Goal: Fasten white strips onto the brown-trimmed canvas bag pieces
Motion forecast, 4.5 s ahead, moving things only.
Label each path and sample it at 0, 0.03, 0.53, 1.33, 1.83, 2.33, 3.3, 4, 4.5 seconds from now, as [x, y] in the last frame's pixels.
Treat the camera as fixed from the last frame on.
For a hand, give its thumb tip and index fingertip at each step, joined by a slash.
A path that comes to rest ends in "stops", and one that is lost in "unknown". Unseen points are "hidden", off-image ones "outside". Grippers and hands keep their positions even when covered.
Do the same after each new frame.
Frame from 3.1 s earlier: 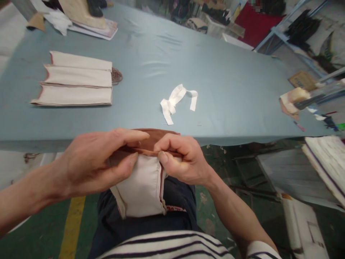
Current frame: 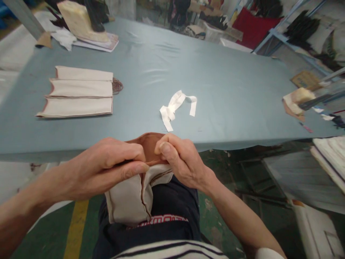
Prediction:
brown-trimmed canvas bag piece: [135, 189] [135, 188] [133, 191] [138, 190] [144, 191] [146, 190] [155, 183] [152, 194] [157, 187]
left hand: [143, 162]/[130, 178] [142, 161]/[130, 177] [150, 158]/[130, 174] [149, 154]/[136, 172] [155, 162]/[145, 176] [155, 156]/[139, 166] unknown
right hand: [156, 147]/[162, 161] [154, 147]/[163, 162] [148, 164]/[158, 173] [139, 160]/[159, 161] [151, 158]/[163, 165] [143, 160]/[171, 163] [179, 141]/[180, 149] [148, 171]/[164, 162] [160, 155]/[168, 159]

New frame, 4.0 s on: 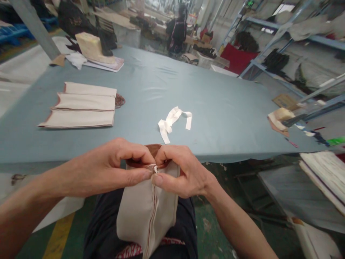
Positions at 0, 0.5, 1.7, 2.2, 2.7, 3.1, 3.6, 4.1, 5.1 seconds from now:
brown-trimmed canvas bag piece: [150, 204] [155, 196] [153, 198] [153, 197] [153, 201] [151, 200] [150, 199] [144, 197] [152, 199]
left hand: [152, 171]/[145, 182] [157, 164]/[152, 175] [161, 166]/[150, 172] [158, 163]/[147, 171] [158, 164]/[154, 171] [160, 164]/[153, 172] [161, 168]/[149, 174] [148, 162]/[139, 173] [152, 170]/[145, 178]
right hand: [148, 180]/[162, 172] [158, 166]/[166, 170] [163, 164]/[166, 168] [167, 156]/[168, 161] [163, 160]/[162, 166] [163, 165]/[165, 166] [161, 165]/[164, 167] [151, 163]/[152, 153] [158, 167]/[161, 170]

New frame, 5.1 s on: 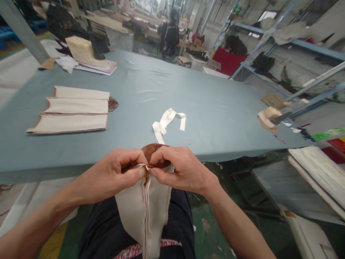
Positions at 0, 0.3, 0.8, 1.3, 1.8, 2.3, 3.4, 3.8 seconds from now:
brown-trimmed canvas bag piece: [146, 200] [141, 204] [140, 204] [137, 206] [140, 204] [141, 204] [131, 193] [139, 193]
left hand: [145, 172]/[138, 180] [145, 172]/[138, 184] [144, 173]/[136, 185] [137, 178]/[133, 189] [141, 176]/[134, 189] [142, 175]/[133, 188] [128, 157]/[117, 175] [135, 148]/[132, 165]
right hand: [151, 168]/[154, 171] [149, 167]/[149, 173] [153, 162]/[152, 171] [146, 176]/[151, 180] [151, 168]/[151, 175] [152, 165]/[150, 172] [136, 148]/[140, 154] [132, 162]/[139, 167]

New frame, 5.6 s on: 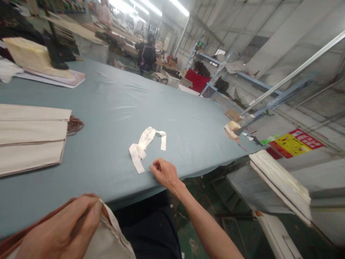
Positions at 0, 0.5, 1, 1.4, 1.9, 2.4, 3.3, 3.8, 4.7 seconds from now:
brown-trimmed canvas bag piece: hidden [132, 191] [138, 197] [143, 202] [141, 203] [141, 203] [124, 242] outside outside
single white strip: [163, 138] [165, 138] [167, 145] [171, 153] [183, 160] [200, 163] [177, 185] [106, 227] [137, 244]
right hand: [153, 167]/[154, 167] [163, 137]/[164, 131] [165, 143]/[162, 144] [170, 150]/[168, 153] [181, 159]/[178, 160] [196, 160]/[194, 160] [173, 164]/[173, 168] [124, 213]/[125, 207] [151, 251]/outside

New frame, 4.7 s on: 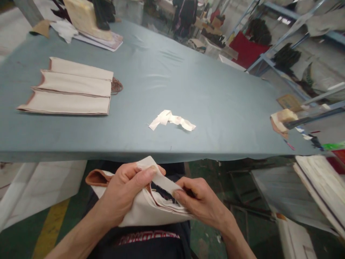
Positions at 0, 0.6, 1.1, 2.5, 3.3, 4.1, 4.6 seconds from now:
brown-trimmed canvas bag piece: [144, 203] [146, 205] [149, 192] [137, 183] [126, 187] [139, 190] [140, 185]
single white strip: [163, 181] [171, 169] [150, 161] [155, 172] [136, 179] [153, 171] [153, 171]
right hand: [172, 192]/[176, 202] [188, 173]/[193, 182] [161, 165]/[152, 163] [151, 185]/[148, 193] [139, 196]/[138, 204] [147, 174]/[153, 182] [149, 176]/[153, 181]

